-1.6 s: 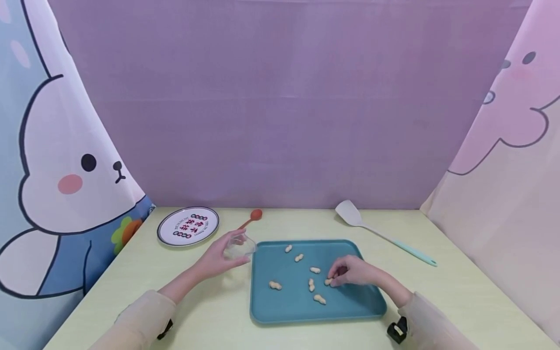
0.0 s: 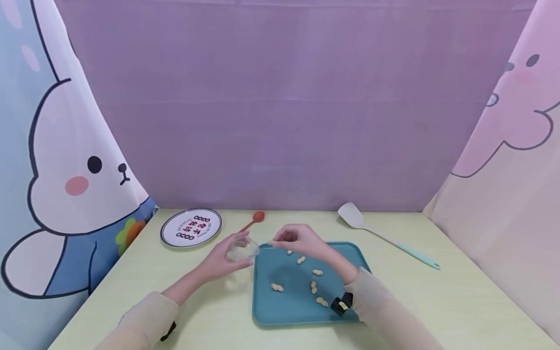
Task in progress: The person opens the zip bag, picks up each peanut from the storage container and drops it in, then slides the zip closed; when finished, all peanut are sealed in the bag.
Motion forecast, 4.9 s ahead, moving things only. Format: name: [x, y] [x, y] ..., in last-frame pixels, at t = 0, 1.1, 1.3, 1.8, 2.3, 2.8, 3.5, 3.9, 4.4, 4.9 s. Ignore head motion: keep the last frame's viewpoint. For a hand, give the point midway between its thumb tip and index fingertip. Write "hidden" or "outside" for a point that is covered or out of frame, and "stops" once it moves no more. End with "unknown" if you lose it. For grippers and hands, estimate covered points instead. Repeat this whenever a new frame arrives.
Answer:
peanut in shell: [318, 272] [318, 272] [318, 272] [318, 272] [318, 272] [318, 272] [316, 272] [316, 271] [306, 256] [274, 246]
right hand: [272, 245] [252, 244] [258, 244] [286, 249] [306, 260] [315, 269] [315, 275] [315, 273] [305, 260] [273, 247]

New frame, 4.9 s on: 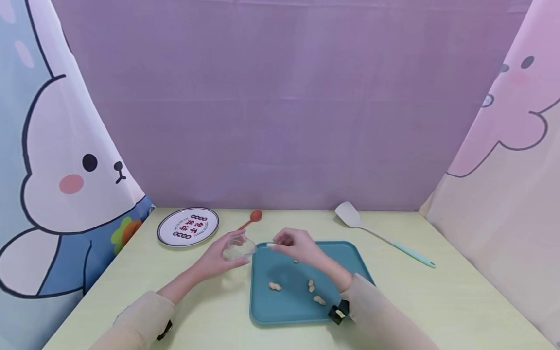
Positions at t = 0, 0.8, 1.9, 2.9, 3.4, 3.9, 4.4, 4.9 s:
peanut in shell: [271, 245] [246, 244] hidden hidden hidden hidden hidden hidden
peanut in shell: [288, 250] [288, 250] [288, 250] [291, 250] [290, 252] [295, 241] [277, 235] [254, 238]
right hand: [271, 246] [244, 246] [281, 237] [290, 249] [292, 251] [294, 241] [277, 234] [253, 238]

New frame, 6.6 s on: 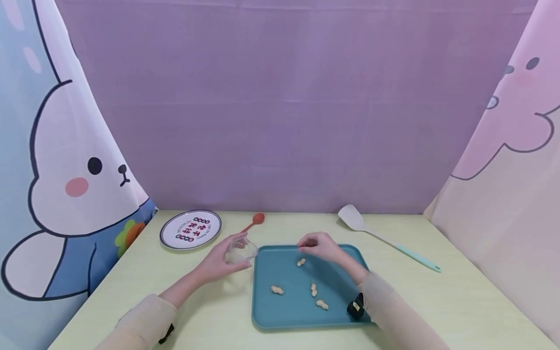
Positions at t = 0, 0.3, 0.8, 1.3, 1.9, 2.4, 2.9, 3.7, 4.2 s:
peanut in shell: [301, 262] [301, 262] [301, 262] [300, 259] [290, 242] [261, 236] [246, 242] hidden hidden
right hand: [296, 248] [299, 255] [300, 262] [301, 261] [289, 243] [262, 237] [247, 243] [262, 244] [292, 259]

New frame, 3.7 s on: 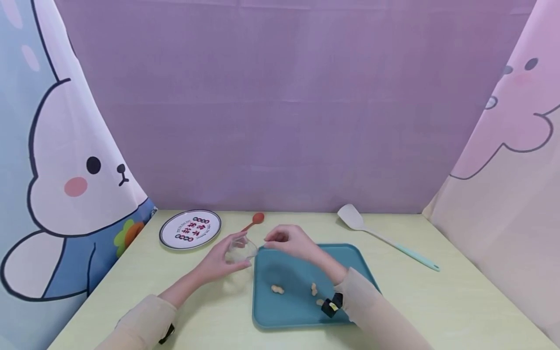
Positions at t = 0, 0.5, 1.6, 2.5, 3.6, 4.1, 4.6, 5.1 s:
peanut in shell: [314, 289] [314, 289] [312, 288] [310, 276] [252, 246] hidden hidden hidden
right hand: [262, 244] [293, 259] [312, 289] [311, 277] [254, 246] [247, 247] [256, 246] [287, 256]

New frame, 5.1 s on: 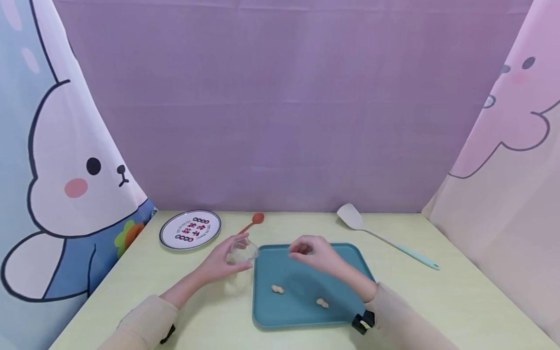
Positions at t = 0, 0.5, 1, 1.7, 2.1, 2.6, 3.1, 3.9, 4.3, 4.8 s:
peanut in shell: [322, 303] [322, 303] [322, 303] [321, 300] [316, 288] [297, 266] [262, 251] hidden hidden hidden
right hand: [287, 255] [308, 279] [318, 299] [322, 304] [316, 292] [296, 269] [263, 250] [248, 248] [255, 247] [269, 262]

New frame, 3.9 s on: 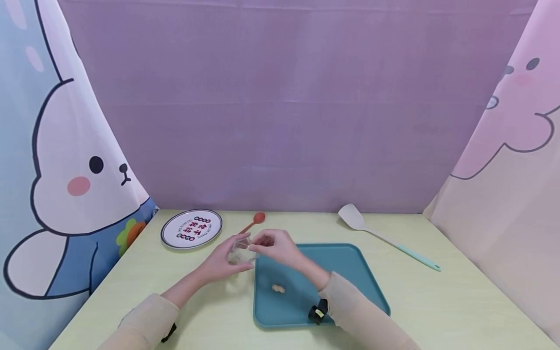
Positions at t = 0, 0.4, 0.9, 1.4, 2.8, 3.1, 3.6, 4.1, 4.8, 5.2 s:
peanut in shell: [278, 289] [278, 289] [278, 289] [278, 289] [281, 266] [272, 251] [252, 248] hidden hidden hidden
right hand: [249, 247] [256, 246] [270, 262] [273, 281] [280, 268] [272, 253] [251, 248] [248, 246] [256, 249] [250, 258]

